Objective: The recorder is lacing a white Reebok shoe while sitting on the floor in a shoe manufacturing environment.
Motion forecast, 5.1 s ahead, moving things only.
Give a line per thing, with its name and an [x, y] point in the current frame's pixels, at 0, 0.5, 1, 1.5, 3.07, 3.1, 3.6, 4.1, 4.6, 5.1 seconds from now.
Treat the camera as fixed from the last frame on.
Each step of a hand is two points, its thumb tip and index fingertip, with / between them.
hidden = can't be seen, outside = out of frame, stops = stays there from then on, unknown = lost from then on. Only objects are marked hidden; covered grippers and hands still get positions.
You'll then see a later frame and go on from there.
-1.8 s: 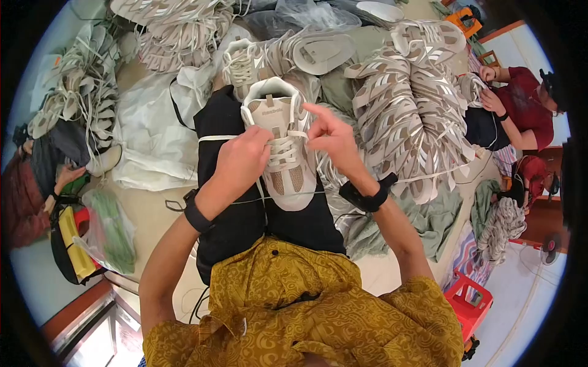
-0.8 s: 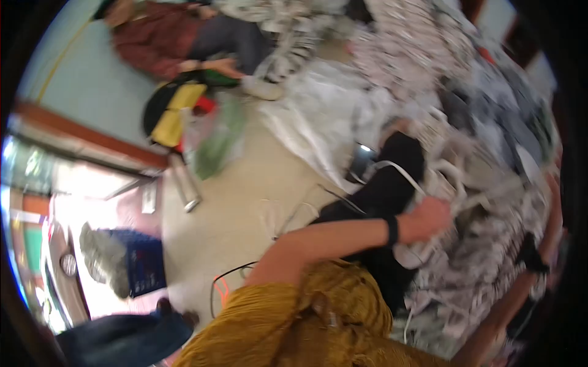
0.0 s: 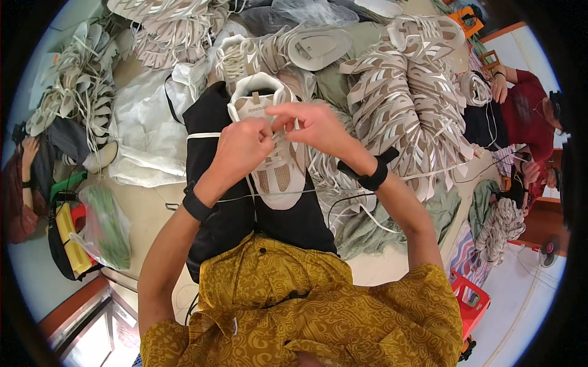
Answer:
white shoelace: [274, 139] [225, 133] [269, 133] [263, 128] [260, 141] [264, 143] [275, 150] [296, 157] [292, 171] [313, 166]
left hand: [265, 137]/[266, 133] [269, 139]/[267, 133] [279, 141]/[276, 136] [286, 135]/[281, 131] [263, 159]/[268, 164] [264, 158]/[270, 166] [287, 164]/[280, 175] [301, 216]/[303, 220] [301, 164]/[303, 179] [353, 265]/[342, 262]
right hand: [290, 134]/[269, 109] [282, 132]/[261, 110] [297, 143]/[279, 120] [300, 139]/[288, 114] [298, 169]/[280, 148] [295, 175]/[277, 155] [299, 178]/[289, 166] [300, 172]/[298, 164] [317, 247]/[302, 243] [311, 168]/[308, 152]

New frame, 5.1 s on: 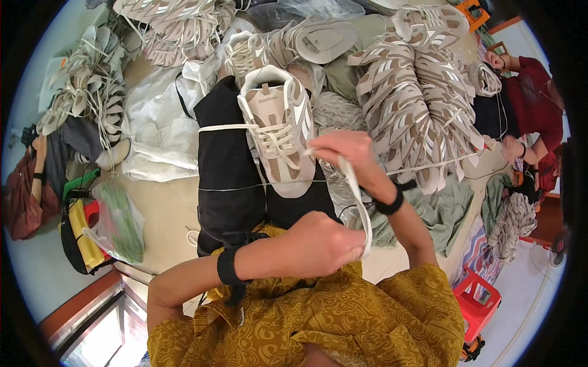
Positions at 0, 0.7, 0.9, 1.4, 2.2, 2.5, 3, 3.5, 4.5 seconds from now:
white shoelace: [320, 154] [261, 175] [265, 193] [243, 168] [255, 161] [268, 148] [252, 161] [263, 166] [264, 160]
left hand: [361, 253]/[350, 250] [243, 179]/[244, 180] [237, 206]/[241, 206] [192, 163]/[195, 161] [211, 149]/[215, 132] [260, 153]/[260, 149] [291, 184]/[289, 176] [254, 151]/[267, 160] [253, 161]/[264, 178]
right hand: [319, 157]/[315, 142] [269, 130]/[252, 116] [268, 127]/[248, 115] [268, 132]/[249, 120] [278, 167]/[266, 156] [281, 165]/[274, 157] [258, 148]/[252, 139] [269, 244]/[260, 246] [263, 233]/[251, 230]

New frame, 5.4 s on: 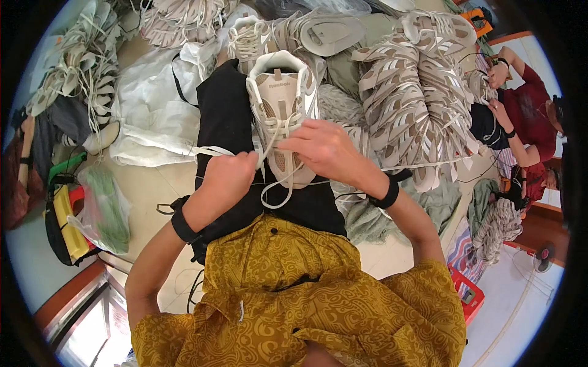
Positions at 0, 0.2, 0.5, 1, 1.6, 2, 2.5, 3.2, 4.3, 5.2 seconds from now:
white shoelace: [271, 147] [263, 155] [256, 137] [262, 120] [282, 110] [282, 110] [282, 110] [282, 110] [279, 111] [312, 138]
left hand: [248, 174]/[249, 162] [245, 183]/[242, 184] [210, 199]/[215, 200] [107, 104]/[137, 89] [178, 80]/[179, 85] [253, 139]/[252, 136] [279, 155]/[278, 155] [103, 123]/[127, 108] [256, 131]/[259, 123] [274, 122]/[270, 119]
right hand: [301, 153]/[286, 144] [294, 145]/[270, 139] [298, 153]/[280, 148] [294, 106]/[276, 93] [323, 120]/[321, 86] [351, 115]/[345, 76] [318, 118]/[314, 83] [311, 238]/[295, 239] [299, 108]/[282, 101] [376, 190]/[368, 166]

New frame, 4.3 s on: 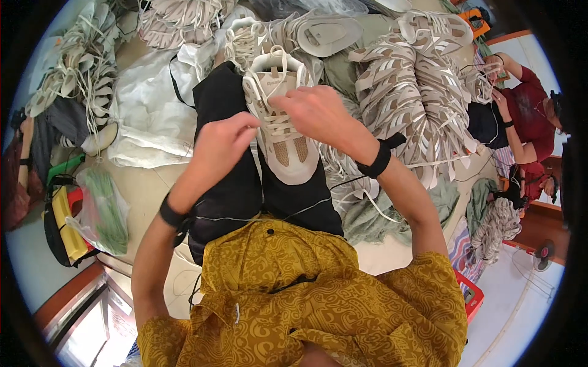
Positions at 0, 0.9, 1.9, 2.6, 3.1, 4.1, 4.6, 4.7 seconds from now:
white shoelace: [275, 112] [307, 138] [299, 144] [275, 133] [299, 137] [261, 148] [263, 142] [247, 108]
left hand: [252, 131]/[255, 123] [270, 123]/[266, 120] [258, 194]/[253, 192] [223, 153]/[223, 138] [264, 130]/[253, 134] [212, 318]/[206, 311] [68, 250]/[70, 217] [49, 186]/[54, 162]
right hand: [294, 108]/[278, 102] [372, 189]/[363, 165] [372, 160]/[369, 140] [301, 129]/[296, 94] [365, 210]/[352, 187] [310, 137]/[297, 114] [288, 122]/[273, 108] [286, 109]/[274, 94]

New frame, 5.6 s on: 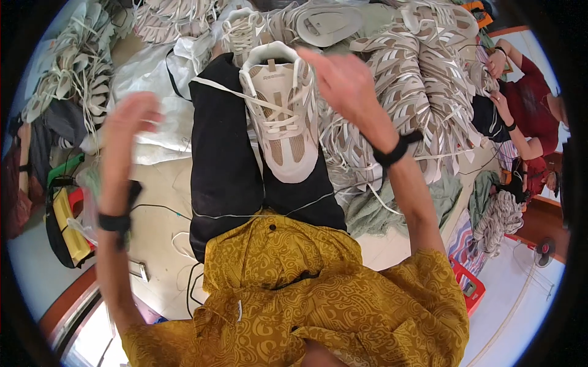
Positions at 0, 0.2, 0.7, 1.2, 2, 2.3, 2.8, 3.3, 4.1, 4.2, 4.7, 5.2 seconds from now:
white shoelace: [276, 110] [274, 107] [268, 106] [273, 109] [307, 136] [317, 138] [325, 145] [319, 144] [285, 131] stops
left hand: [143, 100]/[155, 98] [253, 126]/[258, 119] [263, 122]/[266, 116] [266, 125]/[267, 121] [269, 125]/[268, 121] [268, 131]/[267, 130] [267, 129]/[267, 125] [267, 125]/[271, 118] [269, 143]/[266, 143] [268, 143]/[264, 142] [257, 139]/[259, 133] [267, 131]/[266, 125]
right hand: [322, 71]/[301, 52] [294, 43]/[273, 27] [293, 115]/[269, 99] [294, 129]/[270, 101] [393, 204]/[393, 191] [424, 201]/[427, 194] [424, 217]/[424, 218] [409, 218]/[413, 214] [312, 123]/[302, 101] [312, 123]/[300, 101] [336, 147]/[329, 120] [312, 137]/[300, 109]

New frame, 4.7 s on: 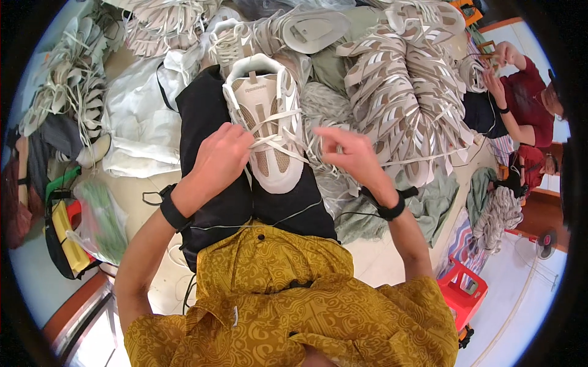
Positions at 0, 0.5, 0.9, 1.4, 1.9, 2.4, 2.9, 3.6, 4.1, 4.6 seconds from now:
white shoelace: [276, 139] [275, 138] [287, 149] [272, 138] [264, 144] [261, 162] [269, 158] [265, 197] [259, 160] [252, 173]
left hand: [246, 150]/[247, 144] [255, 142]/[254, 136] [255, 141]/[255, 136] [265, 158]/[259, 157] [254, 142]/[252, 160] [274, 190]/[266, 197] [248, 148]/[257, 164] [271, 250]/[269, 256] [254, 138]/[242, 148] [253, 199]/[249, 205]
right hand: [324, 155]/[315, 129] [298, 147]/[285, 119] [309, 215]/[295, 209] [273, 156]/[256, 131] [268, 172]/[246, 162] [254, 155]/[242, 141] [260, 236]/[247, 241] [246, 182]/[234, 176] [269, 169]/[262, 155] [262, 159]/[256, 142]

